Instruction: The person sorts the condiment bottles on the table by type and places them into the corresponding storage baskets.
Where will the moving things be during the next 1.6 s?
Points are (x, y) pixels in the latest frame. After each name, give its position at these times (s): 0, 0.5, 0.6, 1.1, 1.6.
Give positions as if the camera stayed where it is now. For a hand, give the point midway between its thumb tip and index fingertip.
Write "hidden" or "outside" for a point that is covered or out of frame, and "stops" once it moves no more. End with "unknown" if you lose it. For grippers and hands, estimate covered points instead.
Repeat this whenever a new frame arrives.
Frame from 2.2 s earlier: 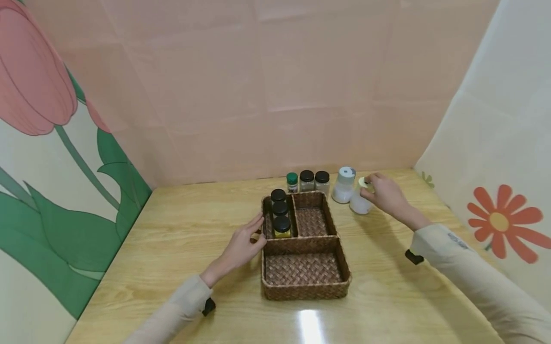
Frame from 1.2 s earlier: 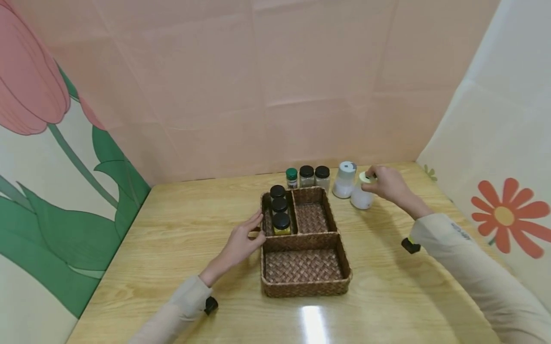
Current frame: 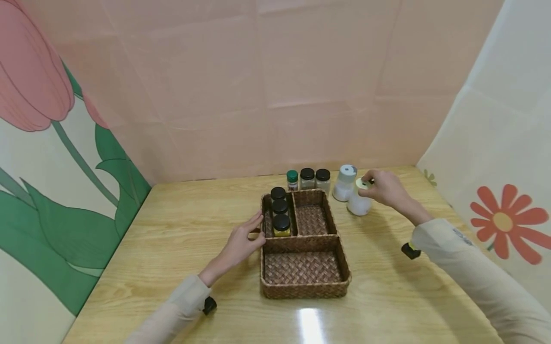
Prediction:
white shaker with pale green lid: (360, 197) (356, 193) (354, 192) (343, 186) (329, 185)
right hand: (375, 186) (371, 181) (369, 180) (360, 173) (346, 172)

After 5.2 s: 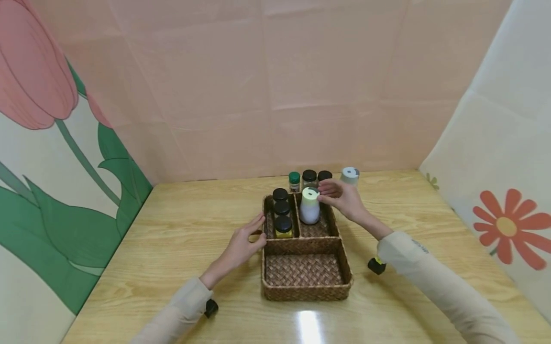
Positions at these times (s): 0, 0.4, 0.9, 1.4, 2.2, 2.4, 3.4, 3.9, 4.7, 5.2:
white shaker with light blue lid: (350, 178) (350, 178) (350, 178) (350, 178) (348, 186) (347, 186) (348, 186) (351, 182) (348, 183) (342, 189)
right hand: (333, 190) (343, 185) (360, 177) (365, 173) (362, 176) (362, 176) (363, 175) (367, 171) (363, 171) (356, 178)

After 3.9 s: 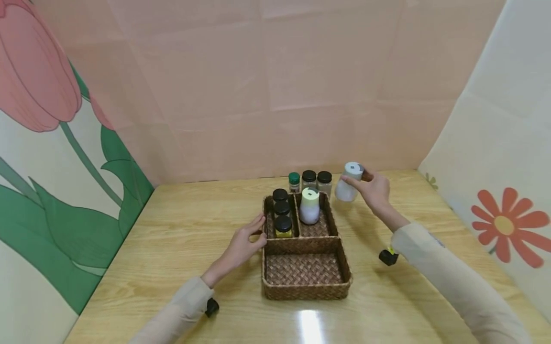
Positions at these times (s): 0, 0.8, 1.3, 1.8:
white shaker with light blue lid: (349, 183) (346, 184) (339, 190) (330, 200)
right hand: (366, 171) (361, 171) (355, 179) (346, 188)

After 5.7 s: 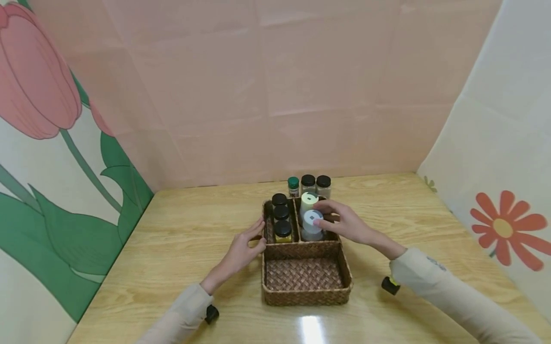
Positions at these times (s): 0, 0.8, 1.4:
right hand: (329, 214) (339, 204) (340, 195)

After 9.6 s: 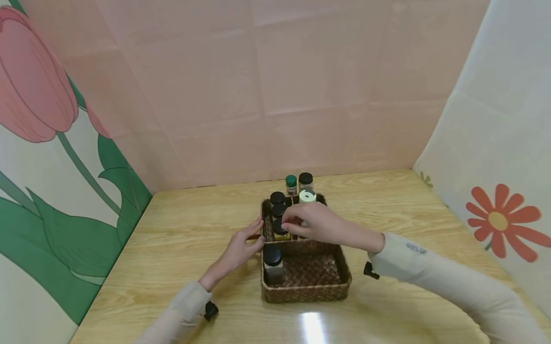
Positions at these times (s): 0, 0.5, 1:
right hand: (296, 227) (308, 199) (314, 187)

